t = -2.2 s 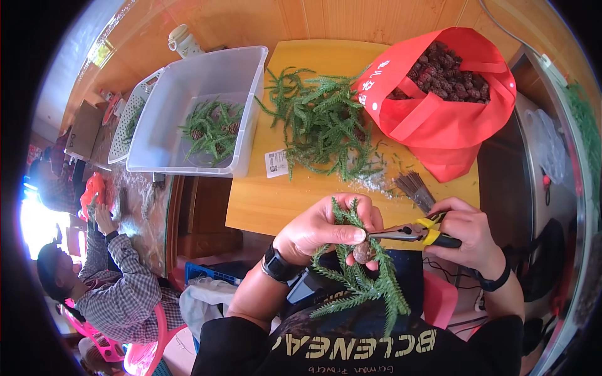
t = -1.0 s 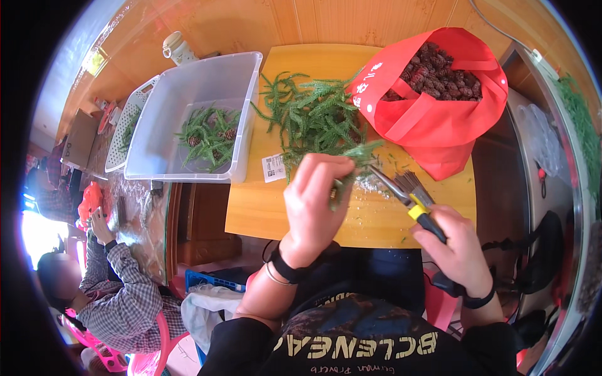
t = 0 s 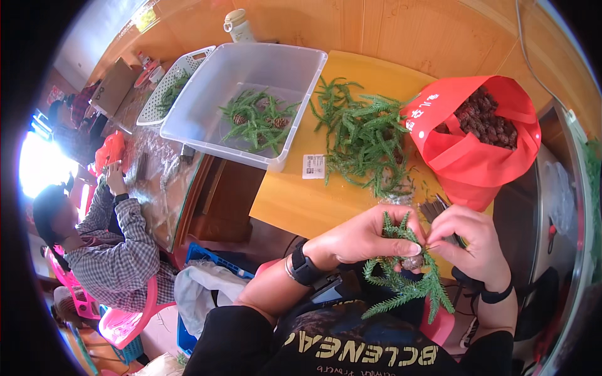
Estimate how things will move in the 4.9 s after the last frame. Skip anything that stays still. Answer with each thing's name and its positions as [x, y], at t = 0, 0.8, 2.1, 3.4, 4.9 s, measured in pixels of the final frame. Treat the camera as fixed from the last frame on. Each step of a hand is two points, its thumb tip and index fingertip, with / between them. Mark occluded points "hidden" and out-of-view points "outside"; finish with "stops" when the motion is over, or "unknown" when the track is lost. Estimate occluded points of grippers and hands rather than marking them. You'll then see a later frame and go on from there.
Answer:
green pine sprig with pine cone: [407, 265] [406, 250] [411, 246] [413, 274] [417, 252]
left hand: [418, 250]/[420, 245] [409, 238]/[403, 228] [417, 246]/[415, 236] [423, 255]/[419, 248] [422, 254]/[421, 245]
right hand: [430, 250]/[434, 238] [432, 239]/[436, 219] [440, 244]/[448, 234] [452, 250]/[454, 249] [458, 250]/[460, 244]

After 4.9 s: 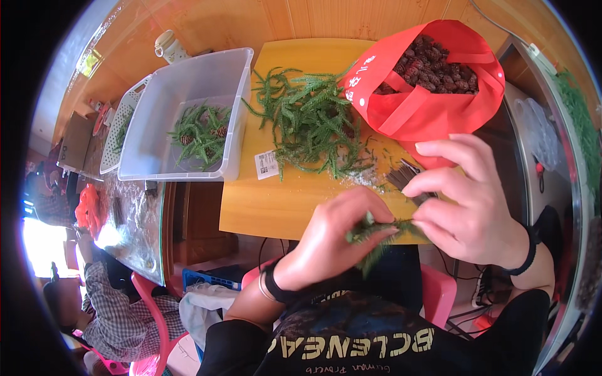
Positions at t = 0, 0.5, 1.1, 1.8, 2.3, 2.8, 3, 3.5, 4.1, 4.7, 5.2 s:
green pine sprig with pine cone: [382, 233] [384, 259] [384, 256] [377, 236] [378, 230] [371, 223] [373, 216] [362, 213] [361, 219] [359, 217] [360, 209]
yellow and black needle-nose pliers: [420, 175] [420, 175] [420, 175] [420, 175] [428, 178] [440, 190] [452, 188] [424, 205] [419, 208] [420, 208] [415, 211]
left hand: [390, 233]/[385, 225] [389, 240]/[381, 231] [389, 232]/[382, 226] [377, 223]/[370, 217] [372, 208]/[371, 204] [364, 199]/[369, 195] [368, 201]/[375, 200] [361, 201]/[365, 198] [366, 207]/[368, 202] [360, 200]/[363, 201] [359, 199]/[359, 200]
right hand: [430, 221]/[428, 214] [425, 226]/[423, 224] [429, 223]/[422, 219] [444, 197]/[448, 171] [438, 211]/[443, 193] [452, 217]/[454, 205] [467, 214]/[460, 215] [443, 249]/[450, 228] [428, 252]/[448, 226] [427, 245]/[447, 228] [421, 252]/[439, 233]

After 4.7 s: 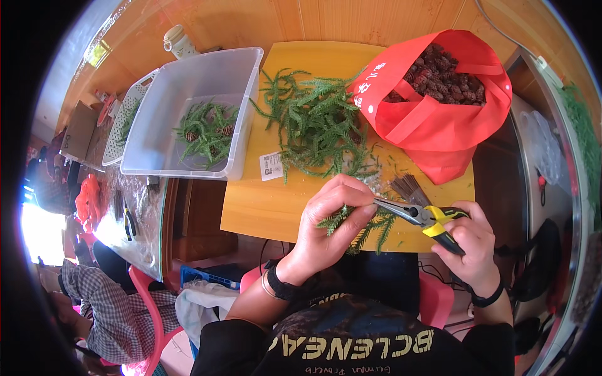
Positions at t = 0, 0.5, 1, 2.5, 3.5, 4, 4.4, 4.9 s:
green pine sprig with pine cone: [363, 224] [365, 215] [361, 220] [364, 229] [358, 231] [359, 232] [361, 248] [352, 238]
yellow and black needle-nose pliers: [424, 217] [420, 220] [419, 214] [425, 217] [428, 223] [432, 242] [438, 254] [433, 242]
left hand: [365, 207]/[368, 207] [364, 205]/[364, 206] [363, 203]/[363, 202] [360, 225]/[360, 210] [363, 231]/[363, 220] [363, 244]/[364, 229] [368, 261]/[372, 247] [351, 238]/[346, 226]
right hand: [428, 254]/[449, 237] [422, 260]/[441, 242] [424, 252]/[448, 242] [438, 262]/[457, 241] [449, 254]/[470, 239] [464, 256]/[464, 253] [472, 244]/[466, 261] [454, 291]/[452, 271]

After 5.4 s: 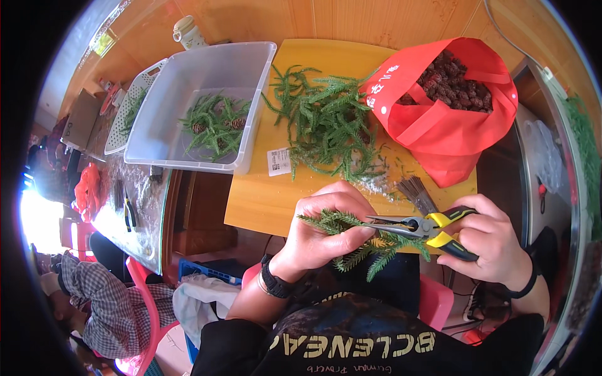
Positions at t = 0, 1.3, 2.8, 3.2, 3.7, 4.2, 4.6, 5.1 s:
green pine sprig with pine cone: [367, 240] [371, 253] [372, 237] [370, 235] [372, 237] [365, 256] [359, 265] [369, 258]
left hand: [369, 234]/[366, 224] [372, 235]/[371, 226] [371, 222]/[373, 215] [371, 218]/[368, 215] [375, 220]/[371, 212] [367, 234]/[374, 227] [365, 243]/[374, 241] [374, 239]/[372, 231]
right hand: [442, 260]/[463, 245] [443, 250]/[456, 232] [440, 258]/[449, 236] [438, 259]/[447, 243] [441, 263]/[452, 242] [443, 252]/[447, 228] [444, 246]/[462, 229] [448, 257]/[461, 237]

